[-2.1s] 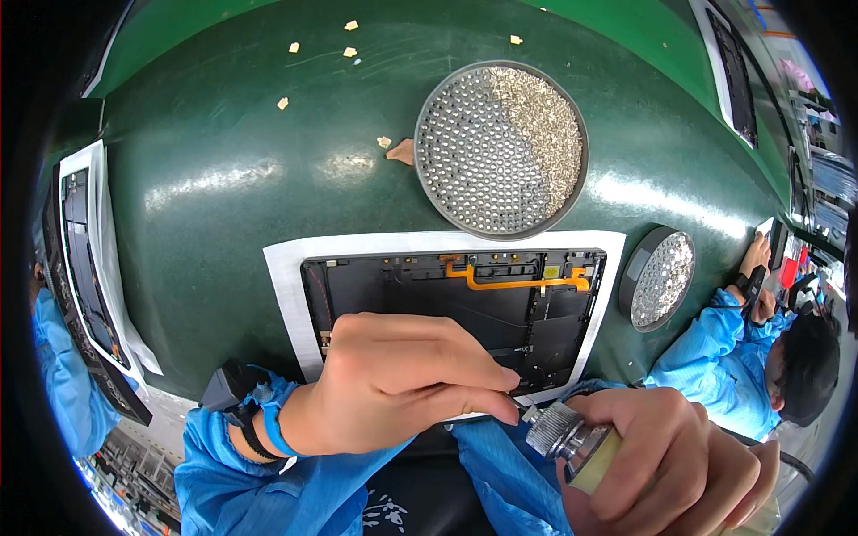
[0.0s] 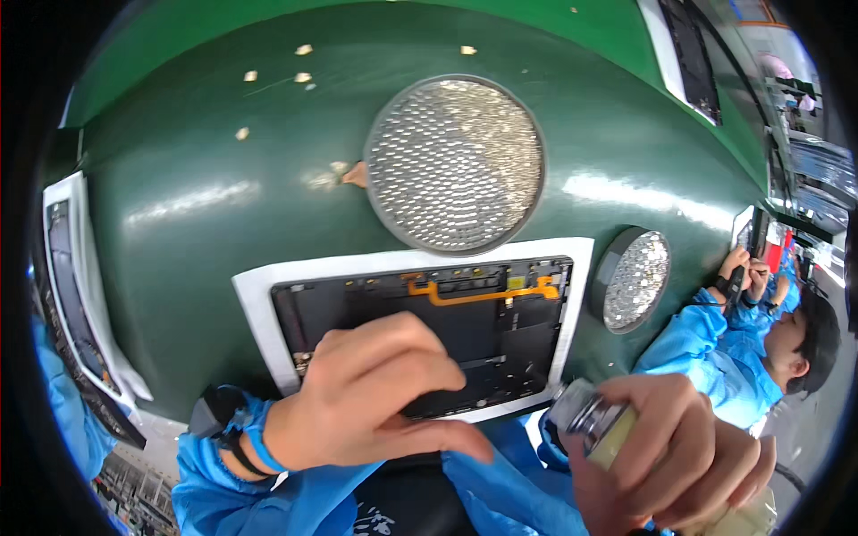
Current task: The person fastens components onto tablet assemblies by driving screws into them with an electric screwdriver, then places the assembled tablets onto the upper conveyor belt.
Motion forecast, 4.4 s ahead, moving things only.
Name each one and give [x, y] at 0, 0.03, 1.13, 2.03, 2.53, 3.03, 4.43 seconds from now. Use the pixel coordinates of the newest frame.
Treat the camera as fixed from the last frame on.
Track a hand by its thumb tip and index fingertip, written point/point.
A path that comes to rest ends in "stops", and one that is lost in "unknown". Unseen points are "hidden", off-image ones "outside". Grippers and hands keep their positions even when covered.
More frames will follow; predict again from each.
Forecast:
pale green electric screwdriver: [670, 469] [678, 452] [674, 312] [674, 399] [674, 381] [693, 372] [630, 389]
black tablet assembly with white sheet: [436, 335] [436, 335] [436, 335] [452, 339] [458, 341] [470, 340] [492, 343]
left hand: [483, 464]/[471, 379] [483, 465]/[472, 384] [474, 396]/[473, 360] [415, 329]/[434, 282] [430, 330]/[452, 291] [418, 336]/[459, 291] [429, 351]/[482, 301]
right hand: outside/[728, 517] outside/[737, 506] [706, 420]/[730, 290] [658, 535]/[778, 391] [666, 513]/[773, 375] [706, 524]/[803, 367] [586, 534]/[732, 426]

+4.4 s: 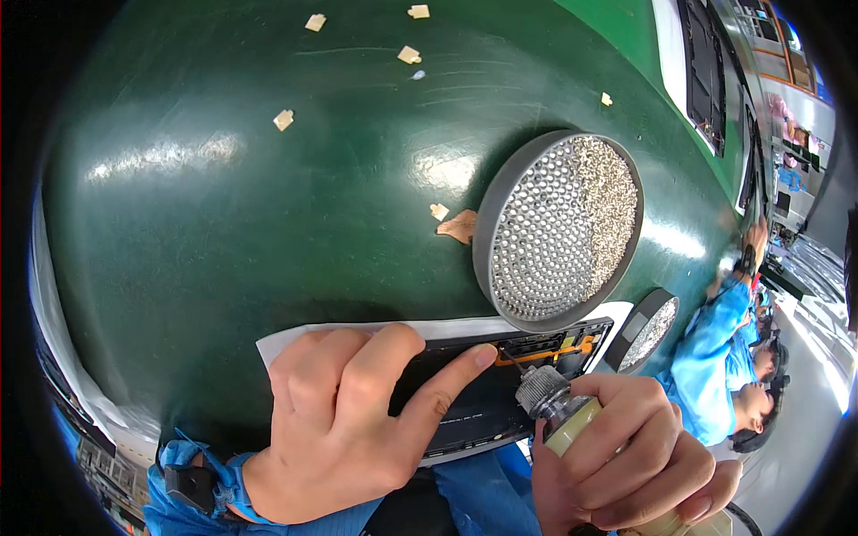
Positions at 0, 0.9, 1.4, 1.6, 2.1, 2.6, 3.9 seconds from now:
pale green electric screwdriver: [630, 476] [626, 469] [681, 465] [704, 410] [684, 437] [642, 509] [644, 500]
black tablet assembly with white sheet: [469, 391] [474, 384] [488, 392] [498, 377] [418, 418] [418, 422] [403, 430]
left hand: [402, 401]/[464, 356] [446, 401]/[483, 365] [450, 398]/[481, 366] [415, 424]/[461, 383] [363, 436]/[409, 387] [424, 412]/[398, 389] [393, 423]/[405, 395]
right hand: outside/[718, 513] outside/[725, 513] outside/[761, 487] outside/[800, 449] outside/[767, 412] unknown

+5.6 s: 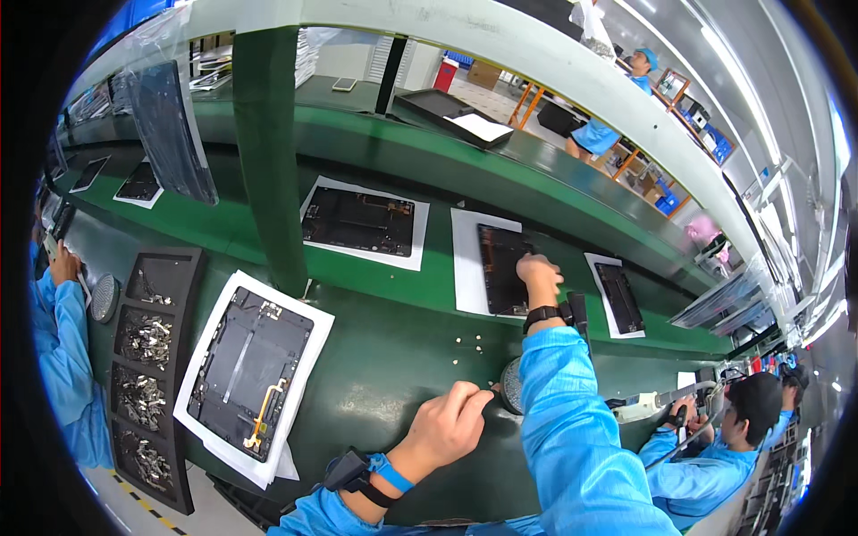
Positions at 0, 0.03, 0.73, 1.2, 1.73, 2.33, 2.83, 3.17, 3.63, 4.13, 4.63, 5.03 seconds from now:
pale green electric screwdriver: [643, 406] [643, 406] [643, 406] [643, 406] [643, 406] [643, 406] [654, 381] [644, 430] [640, 435] [638, 432] [636, 429] [633, 428]
black tablet assembly with white sheet: [505, 269] [501, 267] [470, 255] [461, 392] [496, 486] [513, 454] [521, 452] [521, 449] [517, 453] stops
left hand: [472, 407]/[485, 394] [474, 408]/[486, 396] [477, 400]/[477, 382] [422, 443]/[417, 419] [443, 479]/[446, 465] [477, 455]/[481, 436] [503, 439]/[524, 419] [496, 439]/[512, 417] [483, 443]/[504, 417] [487, 441]/[507, 415] [478, 438]/[497, 415] [480, 438]/[500, 413]
right hand: [527, 253]/[538, 260] [523, 253]/[532, 258] [508, 253]/[506, 261] [519, 427]/[522, 426] [562, 461]/[557, 473] [623, 402]/[665, 406] [665, 393]/[678, 391] [643, 436]/[666, 418] [645, 435]/[654, 411] [641, 429]/[649, 411] [636, 428]/[649, 405] [634, 427]/[647, 405]

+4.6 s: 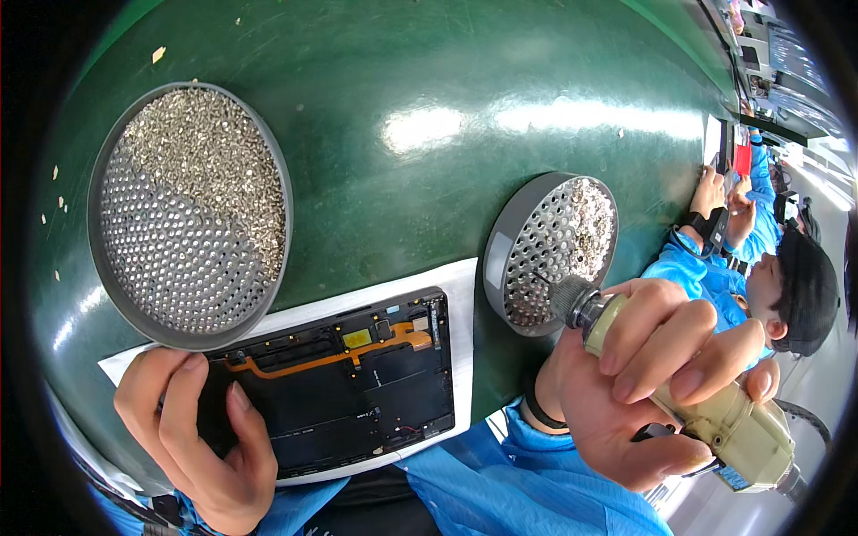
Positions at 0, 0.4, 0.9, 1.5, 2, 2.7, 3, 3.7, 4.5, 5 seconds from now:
pale green electric screwdriver: [684, 389] [677, 388] [589, 486] [552, 495] outside outside outside outside outside outside
black tablet assembly with white sheet: [311, 386] [309, 386] [289, 401] [268, 406] [275, 420] [273, 410] [266, 413] [251, 412] [270, 409] [267, 404]
left hand: [204, 397]/[187, 356] [207, 397]/[188, 351] [254, 395]/[200, 349] [260, 396]/[196, 348] [251, 405]/[220, 388] [248, 405]/[237, 359] [249, 408]/[237, 364] [250, 407]/[238, 365] [266, 405]/[255, 368] [268, 408]/[259, 369]
right hand: [676, 499]/[766, 376] [673, 492]/[761, 372] outside/[759, 495] outside/[717, 516] unknown

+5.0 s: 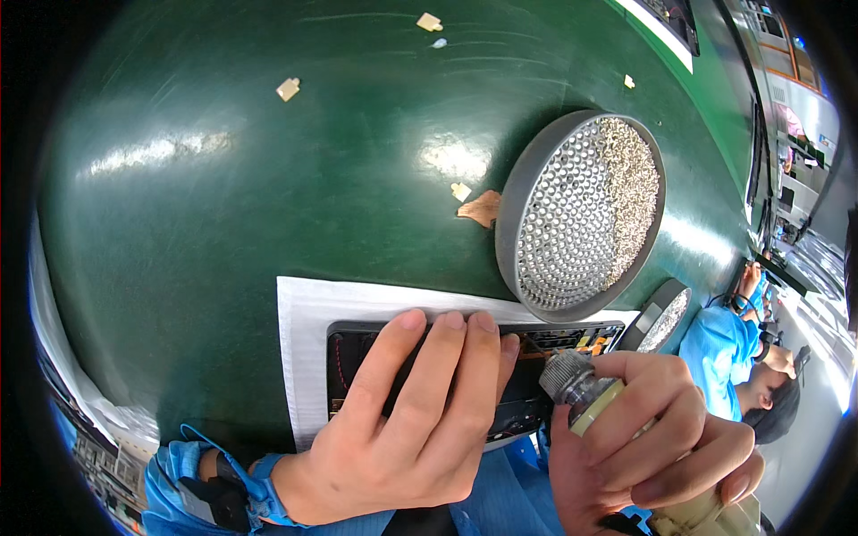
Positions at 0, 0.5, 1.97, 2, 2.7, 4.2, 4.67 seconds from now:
pale green electric screwdriver: [650, 458] [655, 461] [668, 465] [664, 464] [661, 455] [802, 453] [802, 453]
black tablet assembly with white sheet: [480, 382] [488, 381] [489, 379] [489, 379] [502, 379] outside hidden
left hand: [469, 386]/[492, 348] [478, 395]/[505, 361] [471, 393]/[500, 363] [472, 389]/[501, 363] [493, 384]/[498, 366] unknown
right hand: outside/[760, 478] [599, 525]/[657, 482] unknown

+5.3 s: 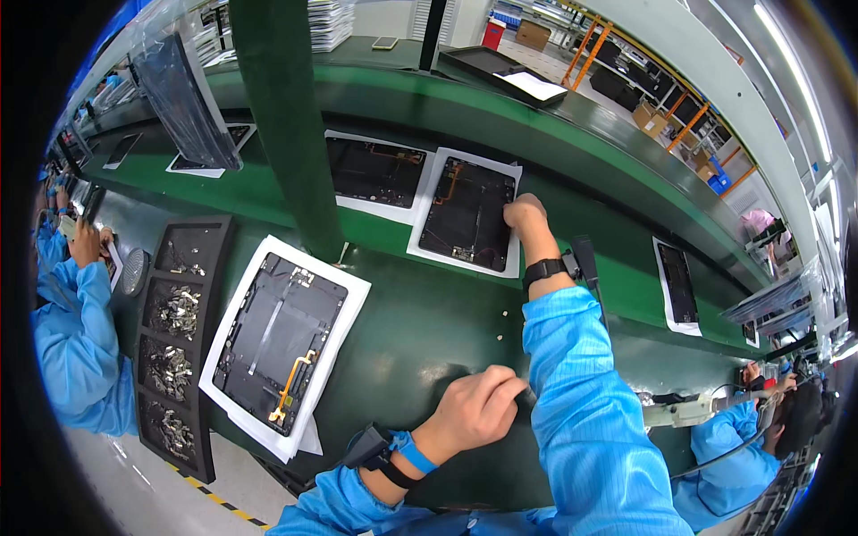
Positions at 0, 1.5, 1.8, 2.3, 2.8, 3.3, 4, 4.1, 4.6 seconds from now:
pale green electric screwdriver: [681, 411] [681, 411] [681, 411] [725, 378] [691, 410] [685, 415] [687, 429] [677, 442] [658, 422]
black tablet assembly with white sheet: [469, 213] [517, 450] [526, 444] [548, 447] [534, 455] [529, 462] [536, 457] [540, 458] [543, 461]
left hand: [505, 391]/[519, 382] [472, 463]/[475, 433] [463, 457]/[454, 422] [545, 422]/[561, 403] [531, 429]/[551, 404] [527, 429]/[548, 406] [540, 428]/[558, 405] stops
right hand: [507, 214]/[517, 213] [576, 496]/[582, 489] [587, 459]/[597, 464] [716, 359]/[719, 369] [695, 419]/[710, 401] [692, 419]/[703, 396] [697, 435]/[708, 402] [687, 443]/[703, 403] [648, 426]/[678, 401]

